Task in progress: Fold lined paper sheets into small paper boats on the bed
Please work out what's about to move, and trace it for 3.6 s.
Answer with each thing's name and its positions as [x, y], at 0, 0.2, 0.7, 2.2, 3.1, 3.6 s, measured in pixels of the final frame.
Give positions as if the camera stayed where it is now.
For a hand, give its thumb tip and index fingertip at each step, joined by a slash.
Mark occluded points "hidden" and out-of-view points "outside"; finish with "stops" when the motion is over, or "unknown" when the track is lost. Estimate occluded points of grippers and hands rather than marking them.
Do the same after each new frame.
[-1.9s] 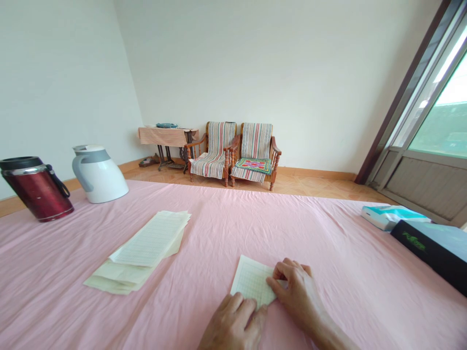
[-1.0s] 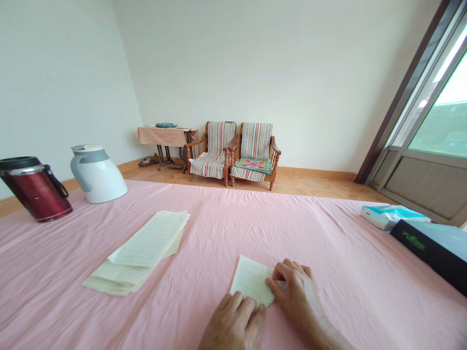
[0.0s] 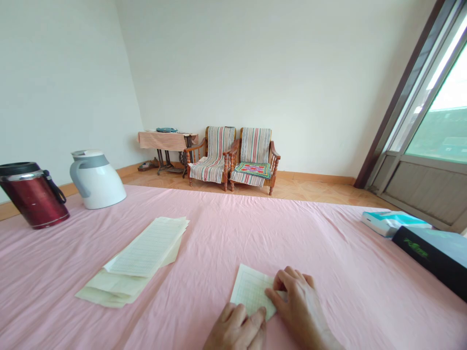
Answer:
folded lined paper sheet: [253, 291] [254, 289] [257, 290] [262, 291] [257, 291] [266, 289]
left hand: [260, 321]/[266, 324] [260, 320]/[264, 324] [265, 331]/[261, 335] [261, 332]/[268, 327] [255, 342]/[265, 343] [246, 302]/[242, 315]
right hand: [273, 288]/[277, 293] [272, 285]/[278, 286] [272, 343]/[260, 315] [287, 326]/[283, 300] [270, 322]/[271, 285] [276, 330]/[267, 307]

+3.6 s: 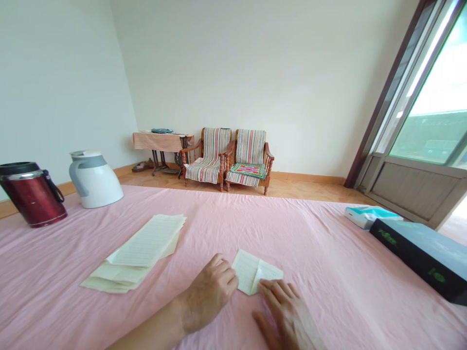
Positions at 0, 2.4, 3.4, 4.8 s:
folded lined paper sheet: [255, 272] [269, 297] [268, 295] [265, 295]
left hand: [238, 283]/[234, 294] [259, 299]/[264, 305] [256, 299]/[260, 298] [257, 302]/[248, 291]
right hand: [263, 305]/[255, 287] [277, 324]/[276, 318] [277, 328]/[267, 300] [275, 323]/[270, 301]

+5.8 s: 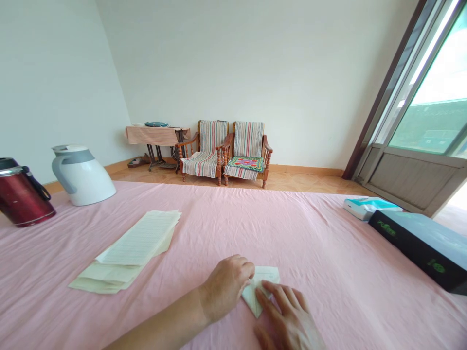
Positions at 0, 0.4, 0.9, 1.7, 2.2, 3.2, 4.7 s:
left hand: [250, 280]/[252, 288] [251, 292]/[253, 294] [250, 292]/[251, 293] [237, 276]/[254, 279] [241, 308]/[258, 306] [244, 331]/[261, 316] [245, 286]/[250, 270]
right hand: [271, 319]/[255, 292] [270, 318]/[251, 294] [249, 328]/[245, 300] [258, 336]/[250, 312] [258, 335]/[250, 308] [276, 310]/[272, 278] [273, 288]/[262, 269]

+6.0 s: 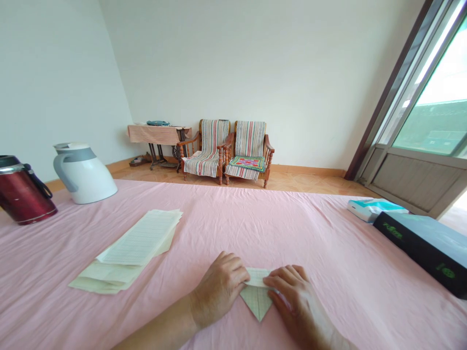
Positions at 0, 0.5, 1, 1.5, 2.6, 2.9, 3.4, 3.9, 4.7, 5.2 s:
left hand: [247, 281]/[248, 287] [247, 287]/[247, 294] [249, 301]/[256, 291] [252, 302]/[258, 291] [242, 306]/[248, 298] [231, 301]/[240, 285] [228, 303]/[236, 282] [233, 282]/[237, 278] [240, 284]/[248, 271] [244, 263]/[246, 273]
right hand: [272, 289]/[265, 291] [273, 293]/[268, 299] [266, 307]/[257, 278] [263, 310]/[255, 287] [269, 313]/[267, 282] [276, 312]/[272, 282] [280, 308]/[280, 276] [285, 282]/[284, 262] [281, 287]/[278, 284] [279, 268]/[273, 277]

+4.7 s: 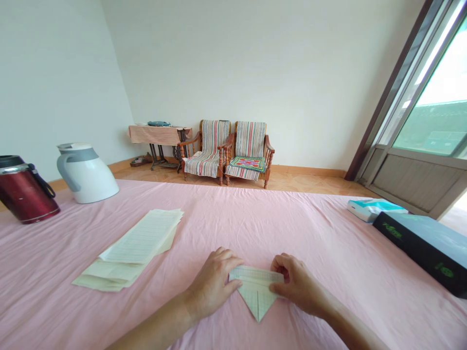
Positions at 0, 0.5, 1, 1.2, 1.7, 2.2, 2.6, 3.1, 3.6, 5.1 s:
left hand: [240, 282]/[249, 270] [244, 261]/[247, 270] [244, 302]/[242, 315] [239, 301]/[235, 314] [231, 306]/[232, 313] [222, 305]/[223, 307] [231, 295]/[223, 304] [227, 295]/[218, 301] [226, 295]/[220, 302] [247, 308]/[263, 300]
right hand: [281, 285]/[278, 282] [279, 266]/[273, 274] [275, 298]/[268, 300] [275, 299]/[271, 306] [275, 302]/[272, 312] [279, 302]/[277, 311] [276, 295]/[280, 307] [277, 291]/[281, 303] [276, 287]/[280, 301] [276, 284]/[281, 298]

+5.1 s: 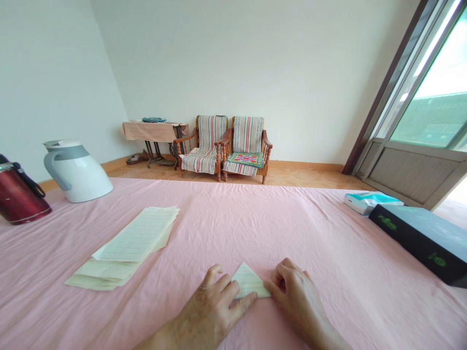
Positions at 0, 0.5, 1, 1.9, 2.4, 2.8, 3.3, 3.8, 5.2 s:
folded lined paper sheet: [247, 282] [248, 282] [245, 281] [244, 285] [245, 286] [243, 283] [248, 285] [254, 281] [249, 269]
left hand: [242, 304]/[258, 296] [242, 305]/[257, 297] [245, 303]/[253, 301] [219, 311]/[233, 305] [192, 316]/[218, 300] [224, 311]/[238, 310] [231, 300]/[245, 284] [250, 304]/[254, 311] [255, 291]/[263, 291]
right hand: [272, 278]/[276, 292] [272, 277]/[276, 291] [268, 309]/[254, 297] [272, 313]/[266, 294] [280, 310]/[276, 288] [265, 318]/[251, 296] [282, 297]/[274, 274] [284, 292]/[277, 288] [275, 276]/[269, 270]

